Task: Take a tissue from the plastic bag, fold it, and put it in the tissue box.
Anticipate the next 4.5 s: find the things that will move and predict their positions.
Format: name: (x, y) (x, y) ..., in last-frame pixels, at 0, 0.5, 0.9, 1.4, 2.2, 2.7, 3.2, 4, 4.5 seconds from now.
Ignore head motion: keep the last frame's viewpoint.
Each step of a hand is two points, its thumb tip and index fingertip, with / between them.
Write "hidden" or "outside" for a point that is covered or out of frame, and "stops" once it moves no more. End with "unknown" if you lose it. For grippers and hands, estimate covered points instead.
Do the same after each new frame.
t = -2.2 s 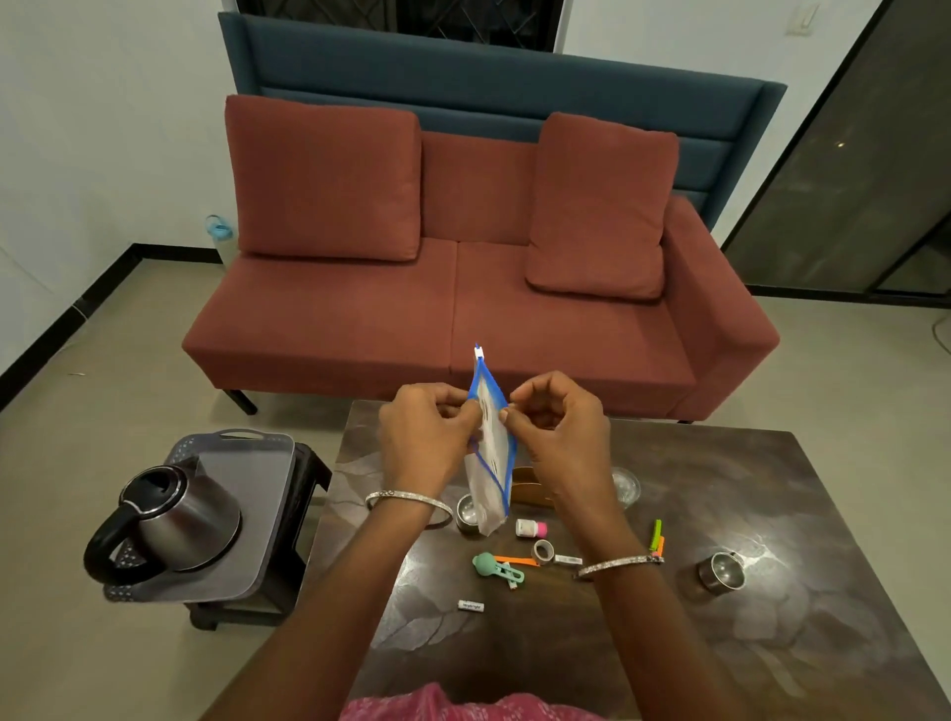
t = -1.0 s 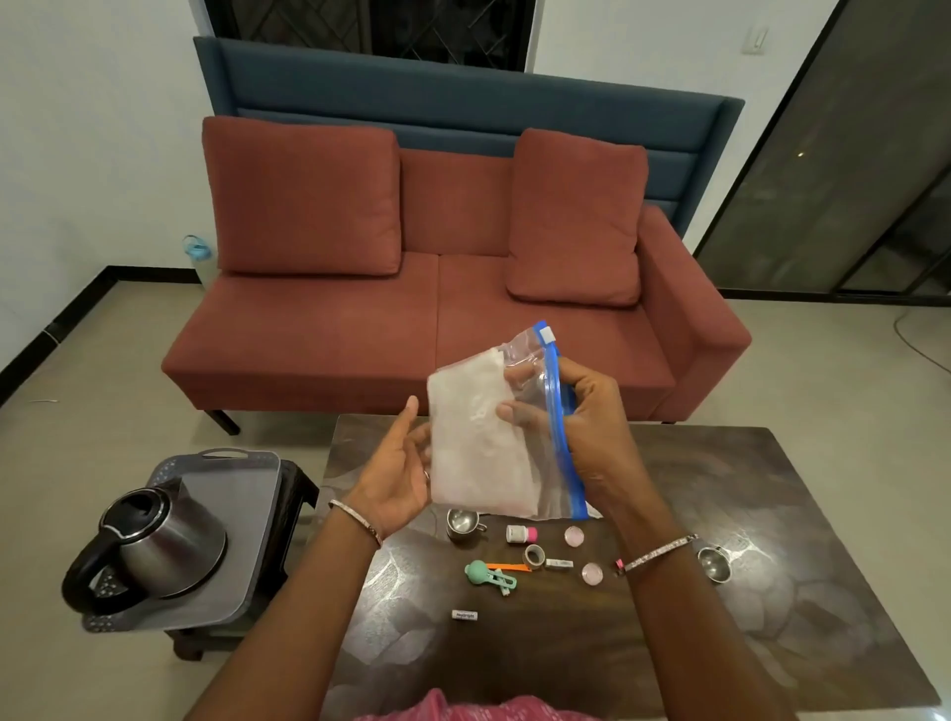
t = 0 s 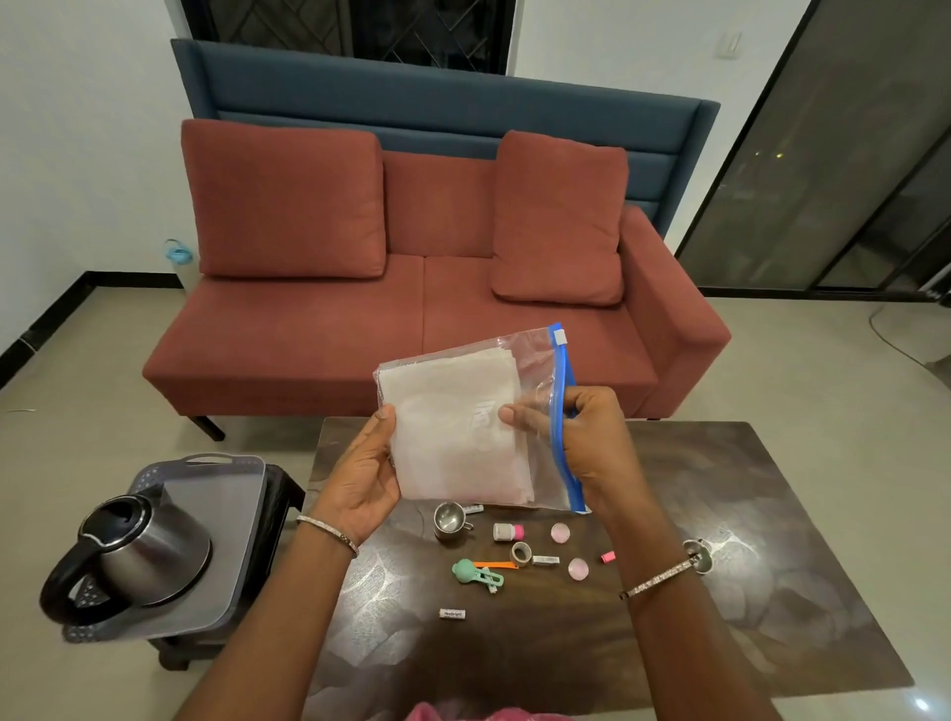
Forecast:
clear zip bag of tissues: (478, 425) (474, 421) (474, 422) (469, 415) (464, 415) (452, 412) (431, 420) (414, 424) (410, 442)
white tissue: hidden hidden hidden (497, 389) (513, 367) (501, 357) (483, 374) (613, 330) (508, 455)
left hand: (396, 411)/(412, 402) (399, 420)/(413, 420) (412, 423)/(437, 422) (415, 426)/(438, 423) (417, 430)/(428, 425) (405, 421)/(428, 418) (391, 445)/(406, 427) (385, 450)/(396, 425) (386, 464)/(392, 443)
right hand: (501, 410)/(512, 407) (523, 385)/(529, 388) (530, 378)/(531, 381) (533, 364)/(539, 378) (568, 339)/(565, 343) (552, 319)/(547, 322) (498, 358)/(495, 362) (667, 288)/(655, 302) (523, 397)/(512, 406)

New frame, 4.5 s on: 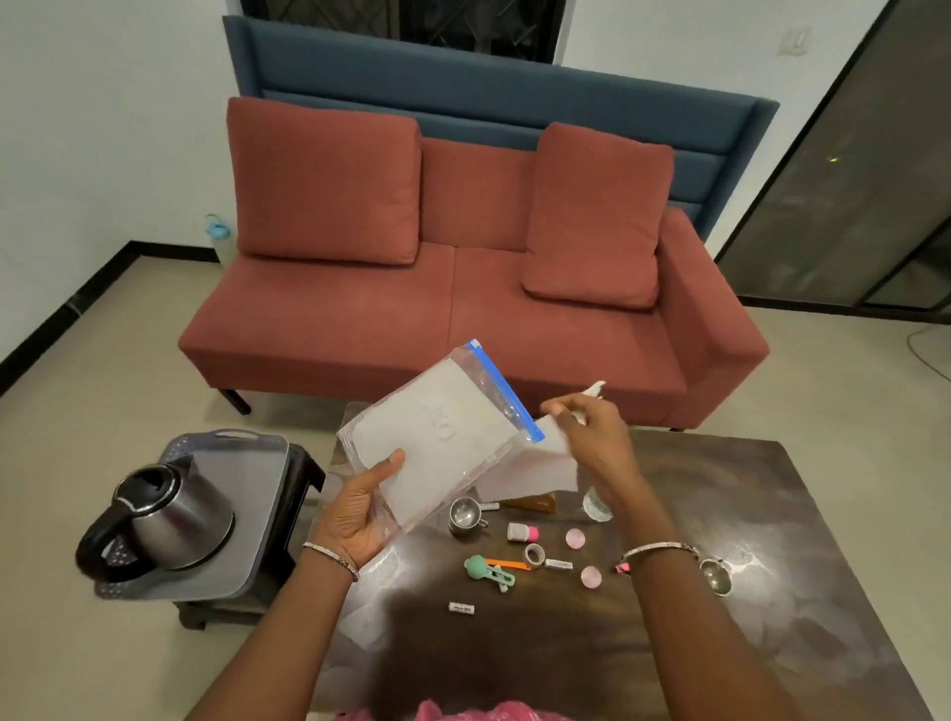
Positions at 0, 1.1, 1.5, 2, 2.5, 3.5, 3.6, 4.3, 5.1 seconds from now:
clear zip bag of tissues: (437, 439) (353, 554) (369, 577) stops
white tissue: (535, 461) (365, 483) (403, 451) (386, 432) (402, 401) (454, 387) (456, 392) (466, 405) (471, 412)
left hand: (412, 459)/(418, 438) (321, 547)/(319, 541) (337, 553)/(332, 550) (326, 393)/(345, 394) (381, 412)/(363, 351) (423, 340)/(420, 326) (426, 342)/(423, 328) (431, 360)/(425, 345) (428, 367)/(449, 367)
right hand: (555, 403)/(543, 411) (357, 515)/(365, 515) (416, 452)/(415, 446) (422, 421)/(417, 418) (442, 384)/(433, 377) (484, 380)/(494, 331) (482, 372)/(491, 329) (503, 357)/(491, 344) (517, 356)/(498, 354)

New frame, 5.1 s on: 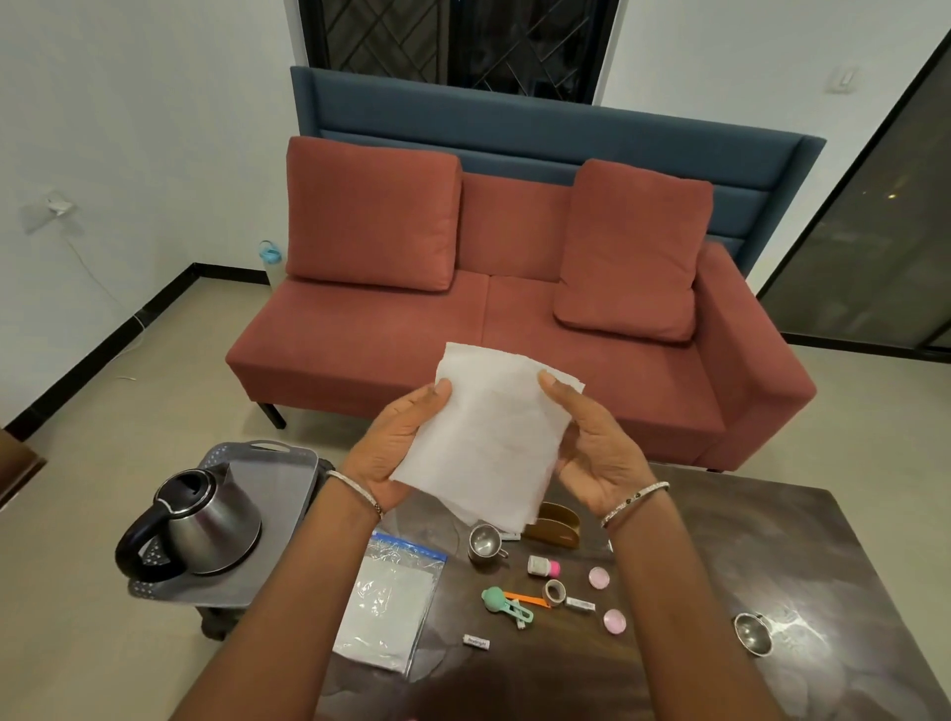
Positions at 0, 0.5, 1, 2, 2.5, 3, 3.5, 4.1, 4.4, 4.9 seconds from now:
white tissue: (490, 434) (470, 402) (452, 381) (452, 381) (452, 394) (470, 412) (462, 410) (464, 392) (452, 389) (464, 391)
left hand: (451, 388)/(471, 389) (428, 359)/(431, 360) (418, 352)/(406, 348) (432, 350)/(440, 358) (461, 387)/(465, 381) (469, 386)/(474, 377) (451, 366)/(442, 367) (428, 384)/(418, 388) (410, 348)/(401, 353) (398, 351)/(406, 345)
right hand: (537, 381)/(519, 378) (483, 425)/(474, 411) (447, 464)/(493, 340) (469, 383)/(479, 360) (473, 357)/(480, 348) (499, 340)/(490, 358) (484, 355)/(482, 352) (508, 340)/(504, 341) (509, 348)/(506, 343) (517, 342)/(515, 340)

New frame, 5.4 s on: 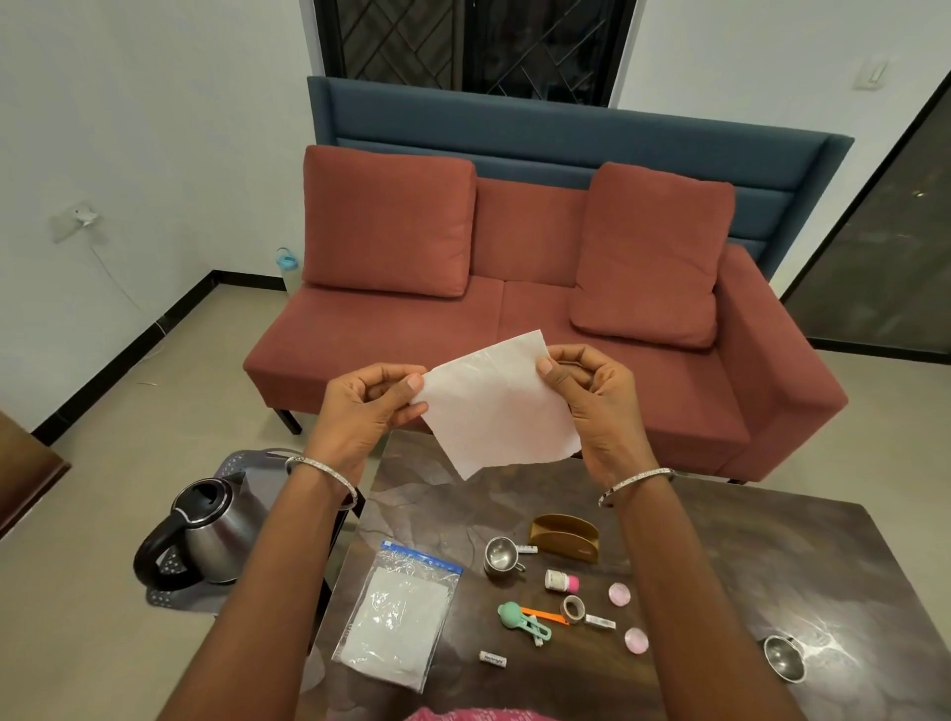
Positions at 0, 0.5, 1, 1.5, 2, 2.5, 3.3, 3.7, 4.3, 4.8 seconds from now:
white tissue: (496, 406) (510, 435) (465, 463) (468, 437) (489, 459) (562, 518) (581, 534) (570, 539) (567, 546) (565, 551)
left hand: (420, 383)/(424, 372) (436, 424)/(439, 409) (421, 401)/(425, 401) (396, 395)/(405, 389) (433, 426)/(434, 407) (504, 466)/(503, 475) (539, 505)/(540, 514) (534, 520)/(539, 524) (522, 526)/(527, 533) (519, 538)/(518, 548)
right hand: (541, 362)/(542, 356) (544, 375)/(544, 369) (509, 491)/(500, 475) (538, 432)/(543, 408) (559, 468)/(566, 449) (638, 512)/(632, 520) (616, 534)/(617, 535) (608, 541)/(606, 538) (606, 544)/(603, 549) (605, 536)/(599, 544)

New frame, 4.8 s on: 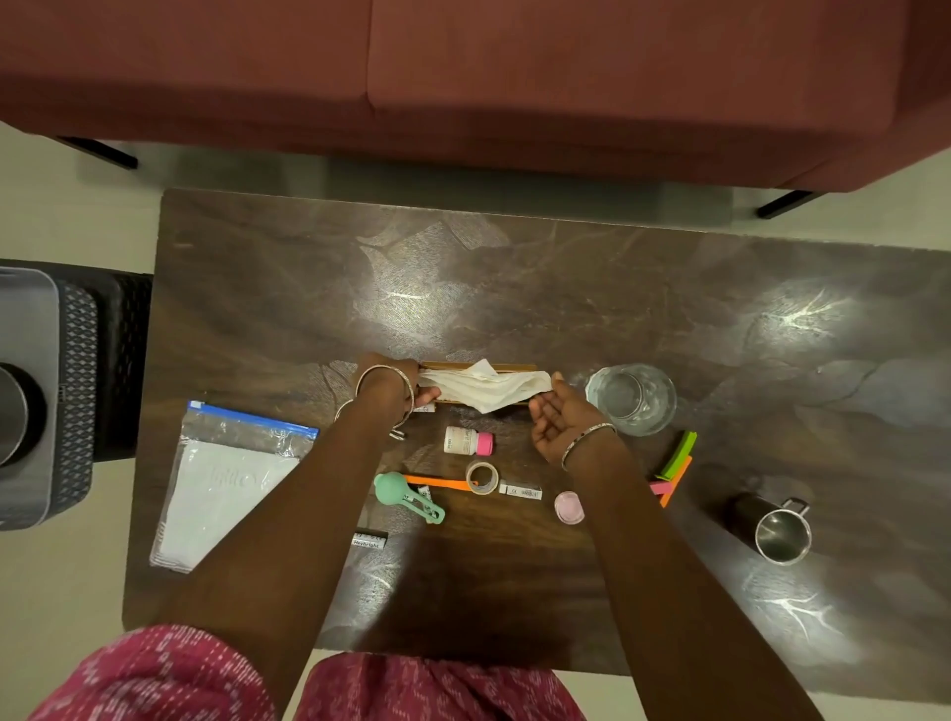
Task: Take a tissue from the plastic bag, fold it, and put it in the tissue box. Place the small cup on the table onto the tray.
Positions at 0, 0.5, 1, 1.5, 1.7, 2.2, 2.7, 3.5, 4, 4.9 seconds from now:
white tissue: (484, 387) (480, 387) (472, 386) (474, 384) (470, 384) (472, 385) (478, 388) (468, 380) (470, 377) (462, 378)
brown wooden tissue holder: (478, 373) (478, 373) (472, 387) (473, 386) (471, 385) (471, 387) (478, 393) (468, 388) (470, 385) (463, 389)
left hand: (414, 369)/(417, 378) (374, 373)/(395, 349) (407, 391)/(413, 366) (404, 379)/(404, 381) (404, 382)/(406, 377) (403, 379)/(417, 364) (409, 421)/(419, 401) (423, 433)/(433, 403) (420, 414)/(433, 380) (389, 437)/(398, 405)
right hand: (548, 371)/(534, 387) (560, 436)/(555, 417) (509, 409)/(513, 363) (506, 407)/(511, 371) (506, 411)/(512, 372) (511, 413)/(515, 370) (549, 444)/(546, 419) (511, 434)/(517, 407) (511, 417)/(516, 416) (519, 415)/(516, 408)

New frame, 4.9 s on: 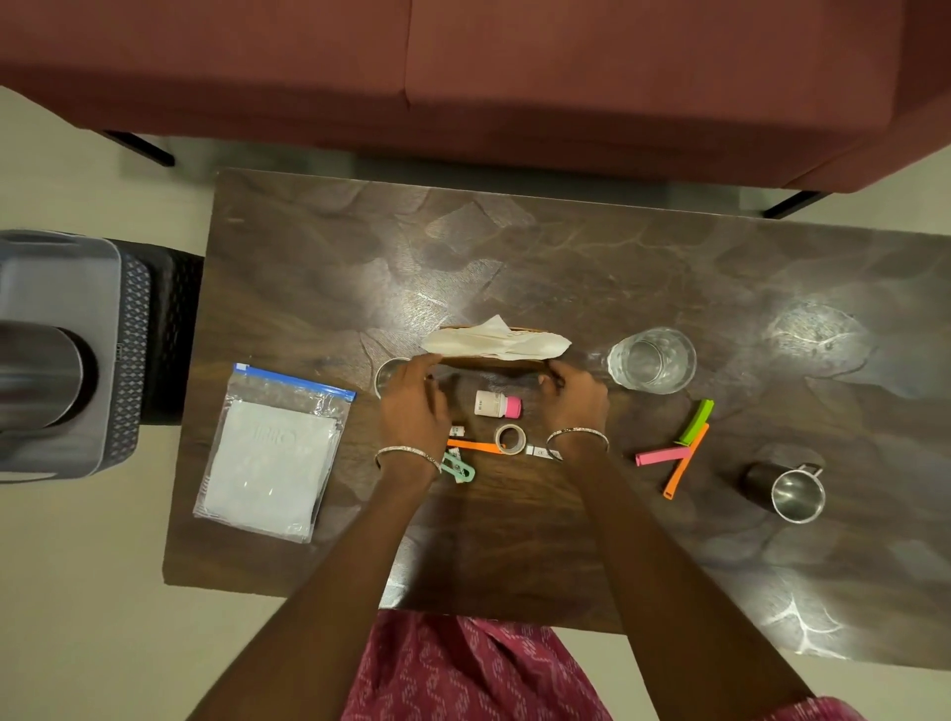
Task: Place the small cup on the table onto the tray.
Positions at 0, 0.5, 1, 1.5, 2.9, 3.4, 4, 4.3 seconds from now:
small steel cup: (391, 378) (411, 384) (406, 421) (547, 489) (471, 601) outside outside outside
small steel cup: (789, 492) (789, 492) (789, 492) (789, 492) (622, 567) (264, 641) (42, 481) outside
left hand: (430, 389)/(439, 359) (405, 416)/(409, 351) (416, 460)/(406, 393) (563, 538)/(550, 454) (521, 650)/(457, 561) outside outside outside
right hand: (547, 377)/(544, 373) (538, 438)/(529, 428) (517, 498)/(510, 480) (756, 584)/(751, 565) (593, 612)/(636, 556) (223, 713)/(260, 620) (5, 543)/(24, 460) outside

